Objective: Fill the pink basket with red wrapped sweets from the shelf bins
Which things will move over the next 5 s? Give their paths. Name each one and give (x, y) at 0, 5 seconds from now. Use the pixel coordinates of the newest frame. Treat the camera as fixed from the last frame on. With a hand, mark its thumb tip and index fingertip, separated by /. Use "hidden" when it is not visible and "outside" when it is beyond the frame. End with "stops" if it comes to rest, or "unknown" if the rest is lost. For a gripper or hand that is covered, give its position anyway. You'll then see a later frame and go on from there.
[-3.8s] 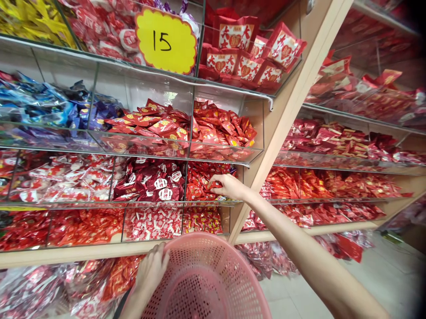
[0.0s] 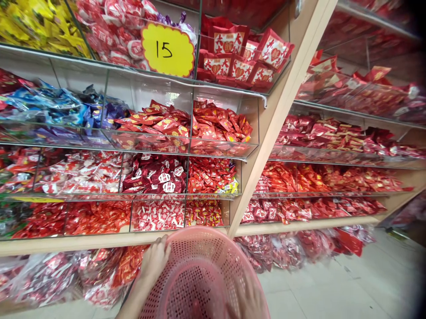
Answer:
right hand: (237, 294)/(236, 272) (196, 175)/(196, 170)

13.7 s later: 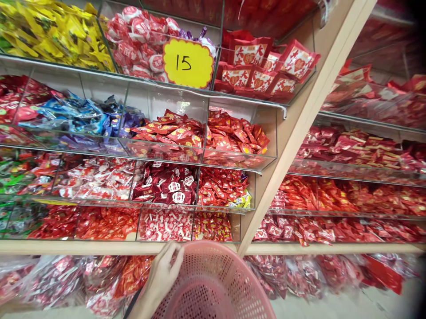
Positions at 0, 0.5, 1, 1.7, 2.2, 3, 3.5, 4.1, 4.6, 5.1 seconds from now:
pink plastic basket: (206, 288) (207, 287) (201, 281) (208, 274) (207, 271) (208, 271) (207, 270) (208, 275) (209, 284) (209, 290)
left hand: (183, 251)/(183, 259) (172, 260)/(175, 253) (169, 265)/(170, 251) stops

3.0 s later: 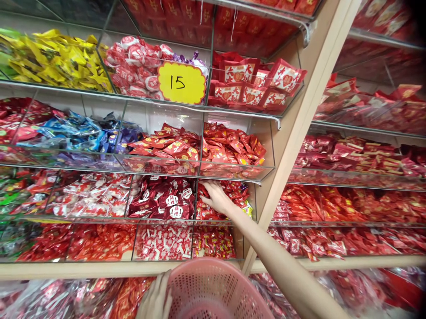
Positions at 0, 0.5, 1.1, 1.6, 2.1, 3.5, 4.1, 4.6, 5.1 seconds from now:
pink plastic basket: (210, 295) (208, 294) (210, 300) (211, 311) (212, 318) outside outside (211, 317) (209, 308)
right hand: (201, 196)/(199, 183) (204, 194)/(198, 184) (201, 192)/(199, 185) (202, 193)/(199, 186) (206, 197)/(202, 189) outside outside unknown

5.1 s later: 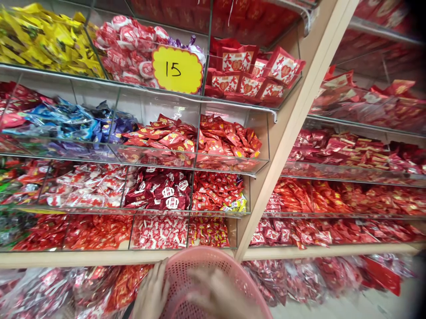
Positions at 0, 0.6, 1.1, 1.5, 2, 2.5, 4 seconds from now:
pink plastic basket: (203, 291) (206, 281) (205, 283) (205, 283) (206, 281) (205, 281) (205, 291)
right hand: (193, 288)/(187, 267) (196, 200)/(200, 183) (200, 194)/(200, 182) (199, 189)/(201, 183) (198, 186)/(200, 181) (200, 182)/(199, 179) (212, 176)/(211, 179)

